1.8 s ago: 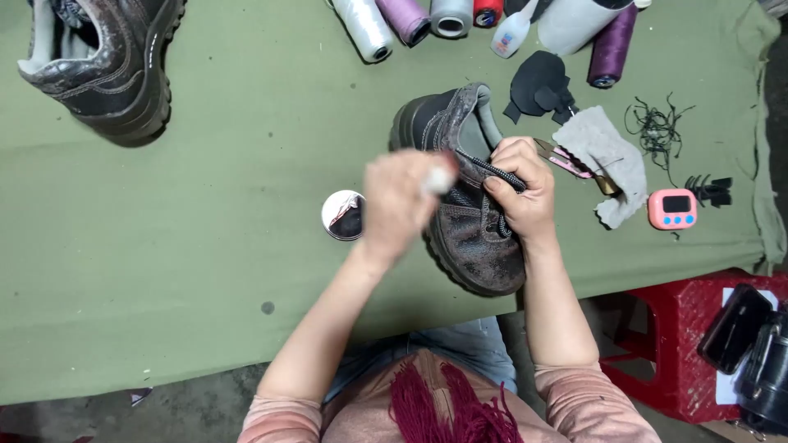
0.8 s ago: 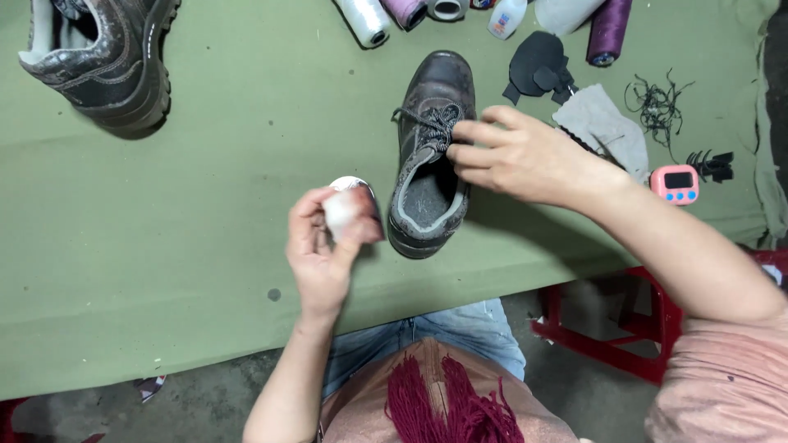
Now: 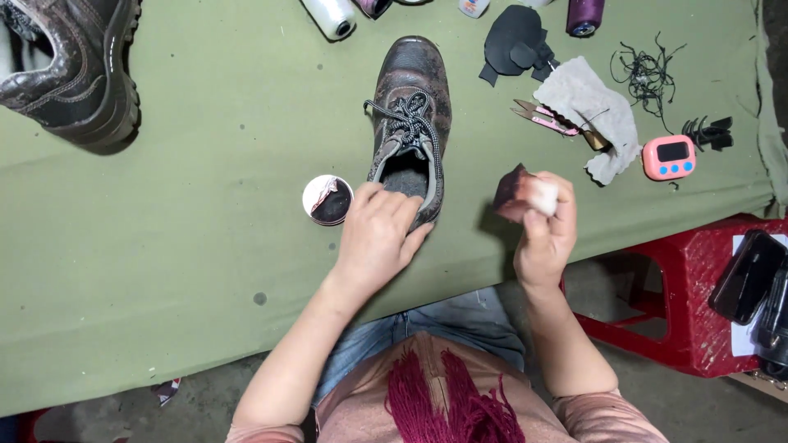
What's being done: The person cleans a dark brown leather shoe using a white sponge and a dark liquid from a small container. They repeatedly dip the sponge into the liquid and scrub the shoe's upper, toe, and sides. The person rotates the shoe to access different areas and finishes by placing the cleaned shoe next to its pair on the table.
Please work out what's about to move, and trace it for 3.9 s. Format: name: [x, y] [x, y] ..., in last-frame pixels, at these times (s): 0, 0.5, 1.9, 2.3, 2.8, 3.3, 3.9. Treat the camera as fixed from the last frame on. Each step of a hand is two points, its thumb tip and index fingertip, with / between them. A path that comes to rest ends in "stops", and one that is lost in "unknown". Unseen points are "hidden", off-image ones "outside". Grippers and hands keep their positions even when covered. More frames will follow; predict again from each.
dark brown leather shoe: [410, 129] [407, 122] [430, 122] stops
stained white sponge: [526, 196] [473, 206] [465, 238] [341, 206] [420, 247] [467, 239] [473, 238]
left hand: [430, 226]/[421, 202] [428, 207]/[432, 183] [411, 192]/[415, 165] [307, 222]/[237, 171] [345, 240]/[298, 173] [396, 229]/[380, 166] [409, 226]/[397, 171]
right hand: [535, 205]/[537, 180] [463, 214]/[473, 183] [458, 242]/[468, 229] [343, 213]/[337, 190] [415, 259]/[422, 237] [452, 250]/[473, 226] [461, 239]/[474, 227]

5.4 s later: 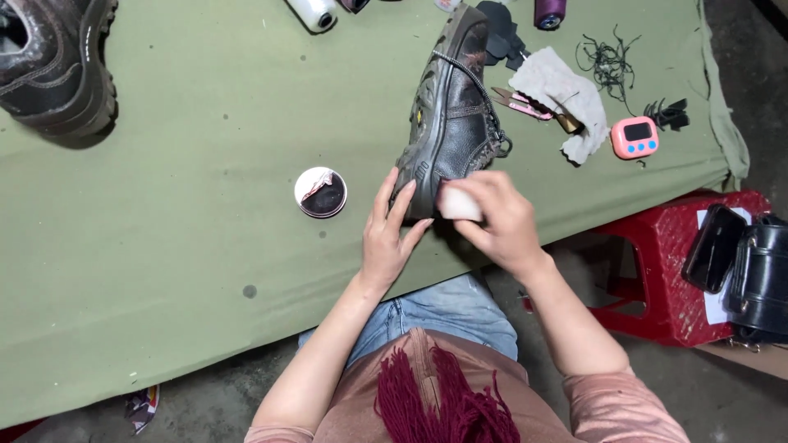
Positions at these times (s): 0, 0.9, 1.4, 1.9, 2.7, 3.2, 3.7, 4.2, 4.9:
stained white sponge: [458, 202] [365, 200] [330, 203] [457, 158] [474, 55] [516, 117] [466, 159] [493, 70] [502, 127]
left hand: [430, 219]/[413, 184] [371, 236]/[304, 204] [340, 217]/[291, 166] [442, 217]/[397, 160] [444, 211]/[432, 176] [440, 208]/[427, 174] stops
right hand: [454, 216]/[455, 181] [360, 213]/[356, 182] [337, 214]/[333, 192] [451, 169]/[452, 141] [458, 70]/[473, 37] [496, 128]/[517, 96] [450, 173]/[460, 143] [476, 79]/[491, 62] [485, 138]/[502, 111]

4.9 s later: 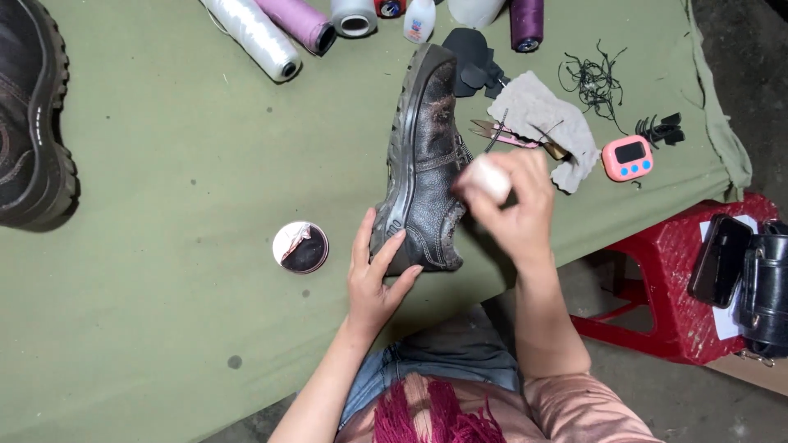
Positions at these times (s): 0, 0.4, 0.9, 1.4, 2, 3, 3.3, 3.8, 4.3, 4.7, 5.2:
dark brown leather shoe: [425, 162] [424, 156] [421, 161] [423, 163] [424, 160] [429, 169] [408, 171] [372, 185] [378, 185] [377, 190] [406, 192]
stained white sponge: [483, 180] [435, 222] [433, 200] [439, 208] [455, 229] [489, 217] [464, 238] [414, 268] [467, 205] [480, 207] [469, 167]
left hand: [421, 263]/[402, 232] [422, 261]/[405, 231] [422, 263]/[404, 231] [424, 264]/[392, 223] [427, 267]/[383, 220] [428, 270]/[383, 225] [411, 267]/[366, 227] [397, 300]/[359, 254] [377, 189]/[335, 181] [356, 198]/[336, 170] [391, 231]/[374, 195]
right hand: [465, 192]/[482, 163] [430, 235]/[427, 206] [421, 208]/[426, 185] [433, 218]/[436, 194] [442, 239]/[454, 213] [510, 208]/[493, 199] [465, 248]/[455, 228] [404, 287]/[396, 251] [471, 211]/[476, 188] [480, 216]/[487, 187] [457, 177]/[479, 147]

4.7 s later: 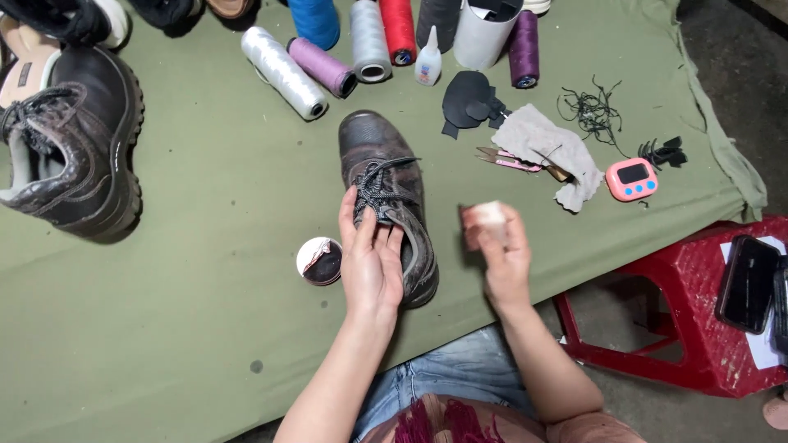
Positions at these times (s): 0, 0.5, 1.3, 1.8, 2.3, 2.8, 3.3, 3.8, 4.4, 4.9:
dark brown leather shoe: [388, 207] [413, 207] [414, 208] [413, 206] [409, 203] [406, 212] [406, 212] [406, 212] [406, 212] [407, 205]
stained white sponge: [483, 223] [467, 182] [459, 136] [426, 128] [454, 90] [503, 177] [333, 320] [319, 268] [460, 130] [417, 108]
left hand: [367, 210]/[352, 188] [398, 239]/[384, 209] [409, 217]/[389, 189] [405, 213]/[384, 189] [397, 204]/[376, 184] [309, 295]/[207, 263] [338, 293]/[281, 240] [326, 288]/[273, 236] [360, 291]/[313, 253] [443, 288]/[424, 266]
right hand: [483, 230]/[489, 204] [457, 192]/[475, 165] [445, 145]/[458, 118] [408, 145]/[421, 114] [455, 89]/[464, 63] [528, 158]/[496, 157] [339, 335]/[327, 297] [319, 280]/[319, 251] [450, 137]/[461, 106] [416, 116]/[416, 91]

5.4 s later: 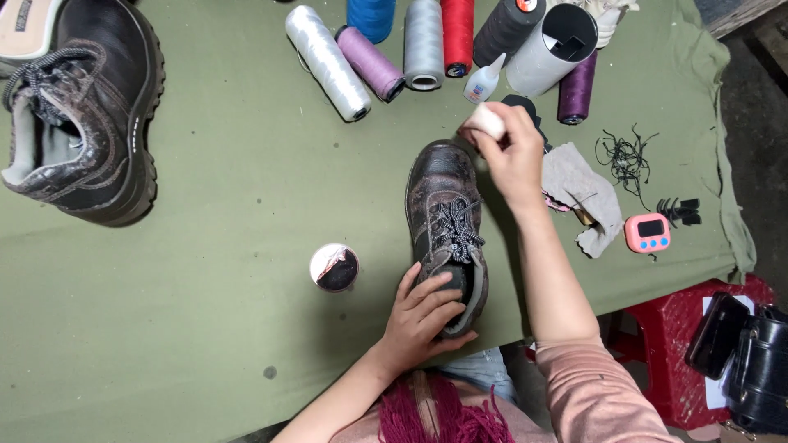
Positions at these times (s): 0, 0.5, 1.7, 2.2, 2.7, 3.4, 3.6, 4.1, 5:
dark brown leather shoe: [447, 236] [446, 235] [424, 221] [425, 221] [429, 229] [426, 217] [427, 160] [337, 171] [329, 173]
stained white sponge: [483, 123] [485, 138] [429, 133] [428, 128] [484, 140] [540, 197] [571, 205] [472, 179] [430, 168]
left hand: [478, 329]/[460, 309] [478, 330]/[457, 312] [464, 306]/[444, 297] [464, 304]/[445, 295] [440, 333]/[427, 303] [443, 202]/[434, 204] [444, 210]/[436, 179] [332, 209]/[343, 198] [337, 193]/[341, 184]
right hand: [477, 131]/[484, 109] [476, 145]/[487, 125] [421, 146]/[427, 117] [414, 138]/[424, 109] [490, 142]/[486, 127] [560, 190]/[544, 180] [590, 207]/[576, 197] [467, 191]/[486, 155] [419, 179]/[425, 152]

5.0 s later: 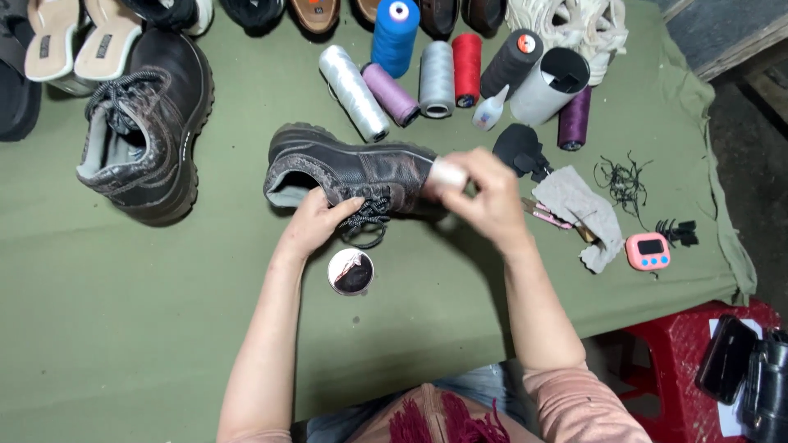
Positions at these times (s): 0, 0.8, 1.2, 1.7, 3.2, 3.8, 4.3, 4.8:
dark brown leather shoe: [357, 178] [357, 180] [355, 181] [354, 179] [357, 171] [356, 177] [358, 181] [385, 200]
stained white sponge: [446, 177] [457, 182] [412, 195] [404, 185] [399, 201] [410, 185] [468, 160] [486, 196]
left hand: [362, 199]/[365, 191] [359, 191]/[353, 179] [362, 202]/[363, 188] [374, 211]/[372, 198] [395, 225]/[387, 203] [398, 227]/[378, 211] [387, 200]/[357, 196] [393, 217]/[371, 180]
right hand: [436, 187]/[441, 163] [446, 195]/[454, 165] [403, 209]/[405, 179] [391, 203]/[399, 167] [387, 212]/[393, 184] [397, 195]/[407, 170] [470, 168]/[467, 157] [487, 200]/[493, 181]

